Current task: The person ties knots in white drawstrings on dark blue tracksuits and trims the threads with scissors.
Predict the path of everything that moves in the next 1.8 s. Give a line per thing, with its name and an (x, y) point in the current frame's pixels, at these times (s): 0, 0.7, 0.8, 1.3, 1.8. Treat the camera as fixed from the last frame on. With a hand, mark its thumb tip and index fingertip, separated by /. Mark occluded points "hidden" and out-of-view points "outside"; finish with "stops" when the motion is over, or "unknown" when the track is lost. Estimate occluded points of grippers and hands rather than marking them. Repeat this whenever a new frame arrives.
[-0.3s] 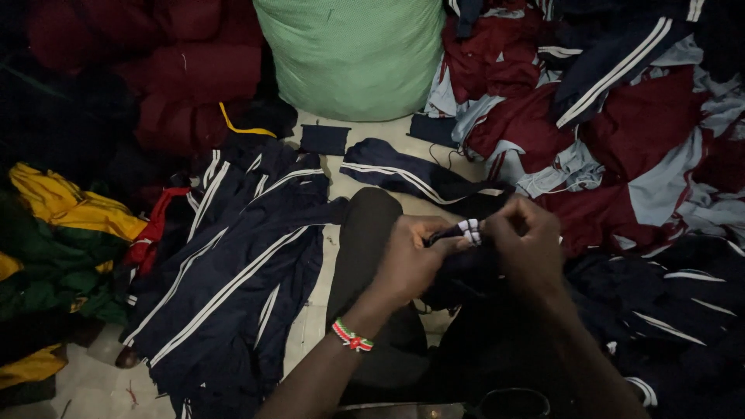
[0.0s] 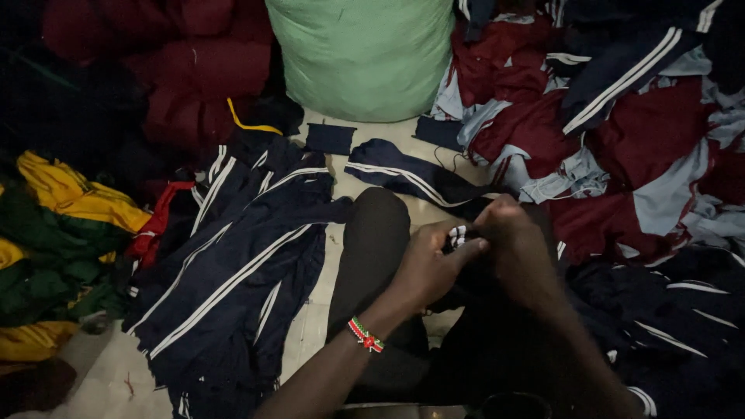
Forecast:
dark blue tracksuit garment with white-striped cuff: (471, 258) (512, 236) (514, 227) (498, 243) (507, 245)
left hand: (489, 238)/(483, 230) (514, 230)/(465, 263) (504, 233)/(459, 273) (499, 222)/(500, 214) (472, 223)/(491, 198)
right hand: (475, 221)/(481, 219) (527, 202)/(536, 197) (559, 184)/(560, 182) (513, 225)/(529, 222) (505, 221)/(508, 209)

